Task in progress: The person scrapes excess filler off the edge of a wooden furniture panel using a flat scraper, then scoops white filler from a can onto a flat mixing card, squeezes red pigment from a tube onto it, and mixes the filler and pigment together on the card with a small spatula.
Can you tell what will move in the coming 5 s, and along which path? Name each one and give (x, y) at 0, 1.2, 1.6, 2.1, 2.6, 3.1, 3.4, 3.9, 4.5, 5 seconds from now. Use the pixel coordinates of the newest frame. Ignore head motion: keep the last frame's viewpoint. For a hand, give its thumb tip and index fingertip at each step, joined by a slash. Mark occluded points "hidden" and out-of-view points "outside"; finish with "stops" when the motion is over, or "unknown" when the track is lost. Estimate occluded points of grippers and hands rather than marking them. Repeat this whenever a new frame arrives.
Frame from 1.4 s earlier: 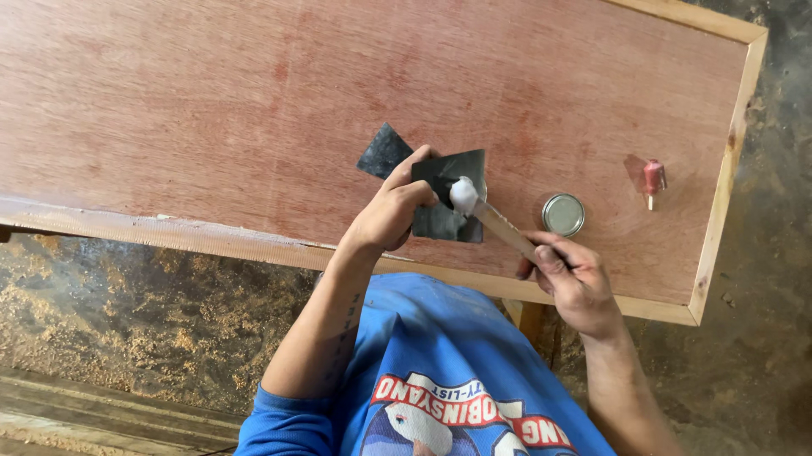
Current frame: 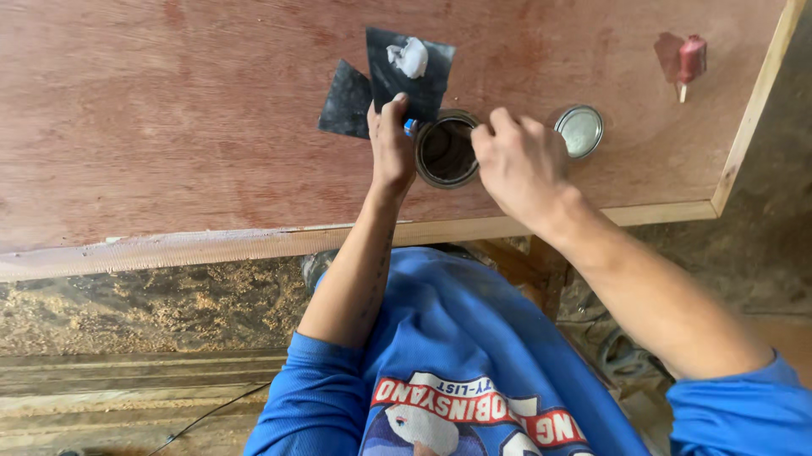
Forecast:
large metal scraper card: (409, 73) (465, 116) (457, 119) (447, 118) (428, 92) (369, 65) (427, 108) (488, 149) (507, 118) (509, 118)
flat wooden spatula stick: hidden hidden hidden (416, 181) (446, 174) (509, 175) (578, 187) (605, 166) (714, 160) (637, 171)
left hand: (396, 91)/(404, 85) (458, 107)/(466, 105) (443, 124)/(456, 122) (434, 125)/(451, 115) (412, 93)/(444, 86) (341, 73)/(339, 53) (379, 112)/(402, 64) (421, 139)/(468, 95) (448, 116)/(505, 72) (445, 121)/(497, 63)
right hand: (490, 143)/(489, 143) (475, 170)/(472, 176) (445, 205)/(444, 200) (438, 192)/(438, 193) (481, 196)/(478, 191) (549, 199)/(547, 191) (649, 232)/(656, 210) (632, 229)/(651, 212) (809, 252)/outside (707, 241)/(716, 233)

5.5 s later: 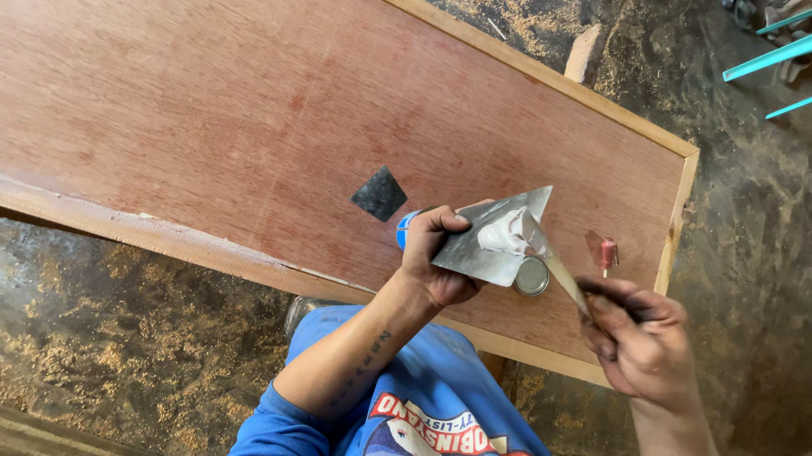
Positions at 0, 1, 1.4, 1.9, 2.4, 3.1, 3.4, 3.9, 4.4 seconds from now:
large metal scraper card: (497, 238) (478, 226) (391, 191) (406, 200) (360, 195) (242, 198) (292, 154) (500, 152) (427, 117)
flat wooden spatula stick: (558, 271) (549, 277) (479, 260) (430, 255) (456, 245) stops
red pigment tube: (608, 253) (608, 253) (608, 253) (608, 253) (608, 253) (608, 253) (617, 252) (553, 214) (468, 211)
left hand: (460, 220)/(503, 204) (444, 219)/(479, 204) (361, 200)/(384, 178) (382, 200)/(399, 194) (332, 199)/(349, 176) (226, 219)/(246, 201) (280, 177)/(295, 167) (492, 179)/(502, 166) (433, 148)/(437, 145)
right hand: (602, 307)/(593, 288) (591, 327)/(590, 301) (498, 275)/(502, 262) (442, 253)/(436, 257) (480, 247)/(490, 233) (588, 279)/(619, 278) (584, 267)/(603, 266) (511, 250)/(523, 242) (468, 264)/(497, 228)

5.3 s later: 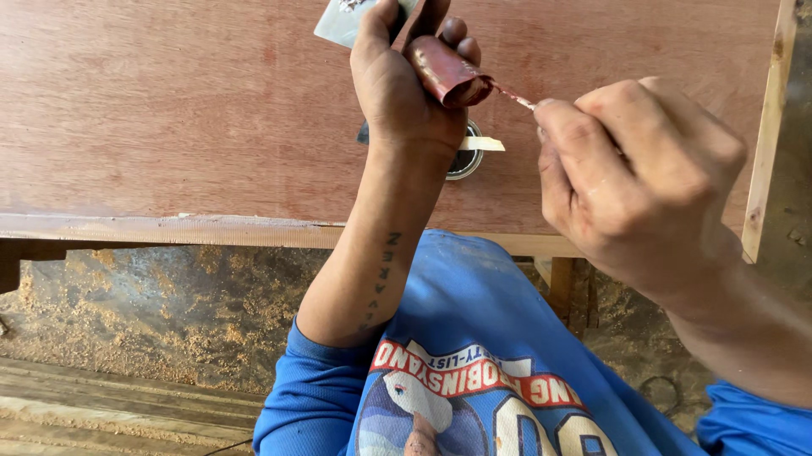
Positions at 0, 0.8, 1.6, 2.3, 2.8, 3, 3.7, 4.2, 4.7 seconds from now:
large metal scraper card: (355, 19) (365, 14) (413, 0) (487, 114) (474, 108) (470, 102) (479, 107) (473, 94) (465, 90)
red pigment tube: (447, 72) (445, 80) (426, 113) (429, 205) (429, 205) (429, 203) (438, 209) (430, 206) (426, 202)
thin red-stained wooden stick: (514, 98) (529, 135) (576, 129) (639, 64) (560, 48) (555, 55) (546, 49) (590, 53) (542, 76)
left hand: (382, 2)/outside outside (401, 41)/(429, 32) (416, 123)/(494, 63) (411, 105)/(481, 62) (409, 101)/(487, 61) (428, 108)/(499, 78) (420, 103)/(490, 90) (415, 100)/(488, 72)
right hand: (560, 124)/(553, 118) (554, 155)/(549, 145) (639, 160)/(636, 151) (661, 136)/(675, 92) (605, 129)/(621, 93) (612, 134)/(629, 102) (599, 131)/(618, 99) (637, 132)/(661, 103) (620, 153)/(633, 118)

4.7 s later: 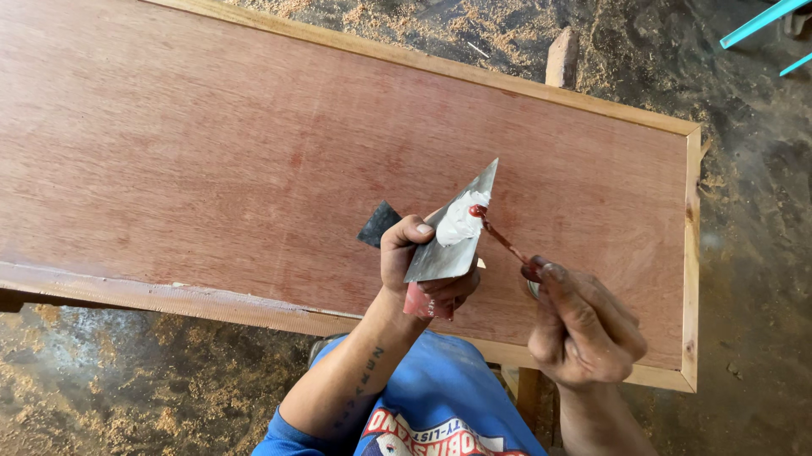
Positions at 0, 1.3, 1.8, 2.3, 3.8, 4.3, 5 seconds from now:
large metal scraper card: (455, 228) (465, 235) (456, 232) (466, 239) (423, 224) (438, 213) (472, 167)
red pigment tube: (429, 301) (437, 305) (432, 301) (437, 305) hidden hidden (469, 232)
thin red-stained wooden stick: (504, 241) (511, 229) (510, 246) (509, 243) (477, 251) (457, 242) (513, 292)
left hand: (421, 228)/(471, 220) (432, 237)/(479, 231) (426, 231)/(464, 226) (434, 239)/(479, 234) (455, 217)/(463, 230) (474, 194)/(474, 211) (443, 183)/(465, 185)
right hand: (552, 283)/(557, 264) (545, 268)/(548, 252) (548, 284)/(553, 267) (536, 288)/(532, 261) (493, 294)/(499, 273) (473, 293)/(478, 273) (539, 329)/(539, 304)

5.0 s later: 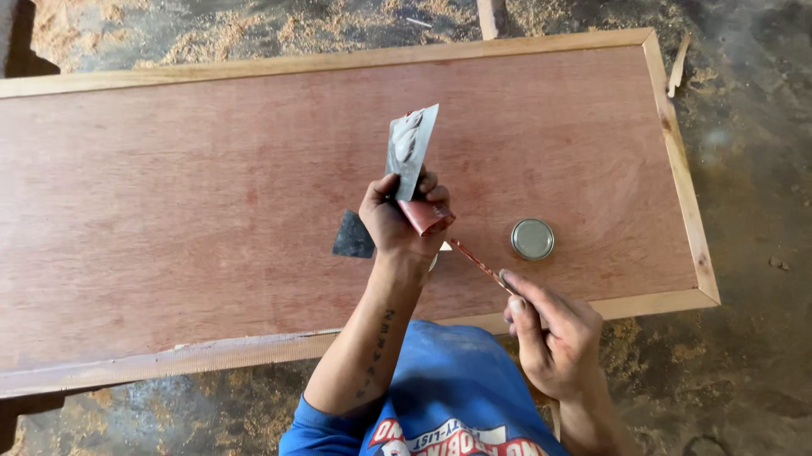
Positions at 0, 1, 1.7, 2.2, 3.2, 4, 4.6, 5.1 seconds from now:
large metal scraper card: (410, 149) (362, 191) (237, 270) (200, 321) (312, 324) (264, 324) (273, 318) (259, 319)
small dark metal scraper: (353, 236) (353, 236) (353, 236) (353, 236) (442, 324) (437, 327) (418, 340) (439, 331)
blue filler can: (433, 260) (433, 260) (395, 240) (427, 200) stops
red pigment tube: (426, 215) (542, 224) (561, 212) stops
thin red-stained wooden stick: (480, 265) hidden (582, 233) stops
left hand: (387, 174)/(409, 170) (350, 212)/(355, 178) (230, 294)/(228, 261) (190, 346)/(187, 308) (290, 352)/(297, 321) (237, 345)/(257, 309) (247, 337)/(267, 302) (234, 337)/(258, 305)
right hand: (514, 295)/(507, 270) (527, 223)/(545, 236) (406, 284)/(416, 223) (363, 275)/(364, 236) (436, 355)/(446, 298) (424, 348)/(416, 318) (410, 359)/(396, 338) (429, 353)/(414, 326)

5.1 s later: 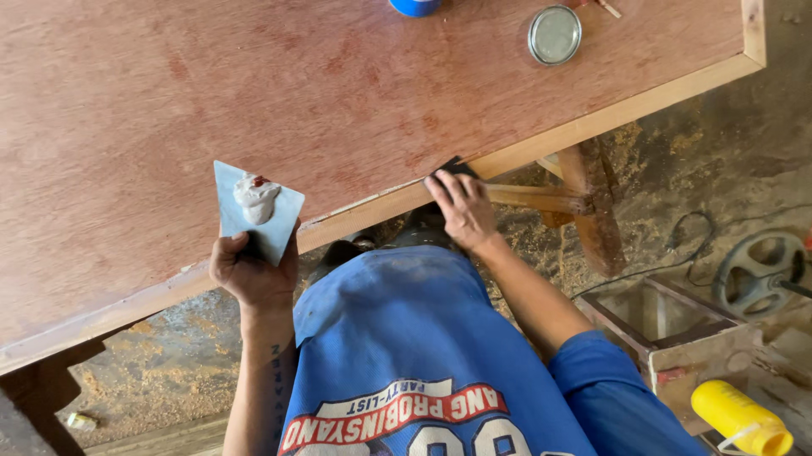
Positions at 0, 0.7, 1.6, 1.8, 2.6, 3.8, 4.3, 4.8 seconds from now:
large metal scraper card: (255, 209) (268, 206) (278, 207) (282, 205) (280, 211) (370, 240) (283, 267) (280, 259)
small dark metal scraper: (453, 175) (485, 176) (551, 146) (552, 113) (551, 109) (513, 162) (469, 147) (410, 170)
left hand: (236, 235)/(246, 193) (245, 232)/(254, 189) (257, 232)/(268, 188) (263, 230)/(275, 187) (263, 237)/(270, 196) (356, 260)/(364, 220) (245, 293)/(261, 237) (221, 280)/(243, 210)
right hand: (449, 200)/(427, 175) (500, 193)/(499, 150) (536, 158)/(543, 151) (562, 134)/(590, 133) (527, 229)/(534, 230) (506, 173)/(504, 149) (443, 170)/(441, 126) (342, 226)/(292, 130)

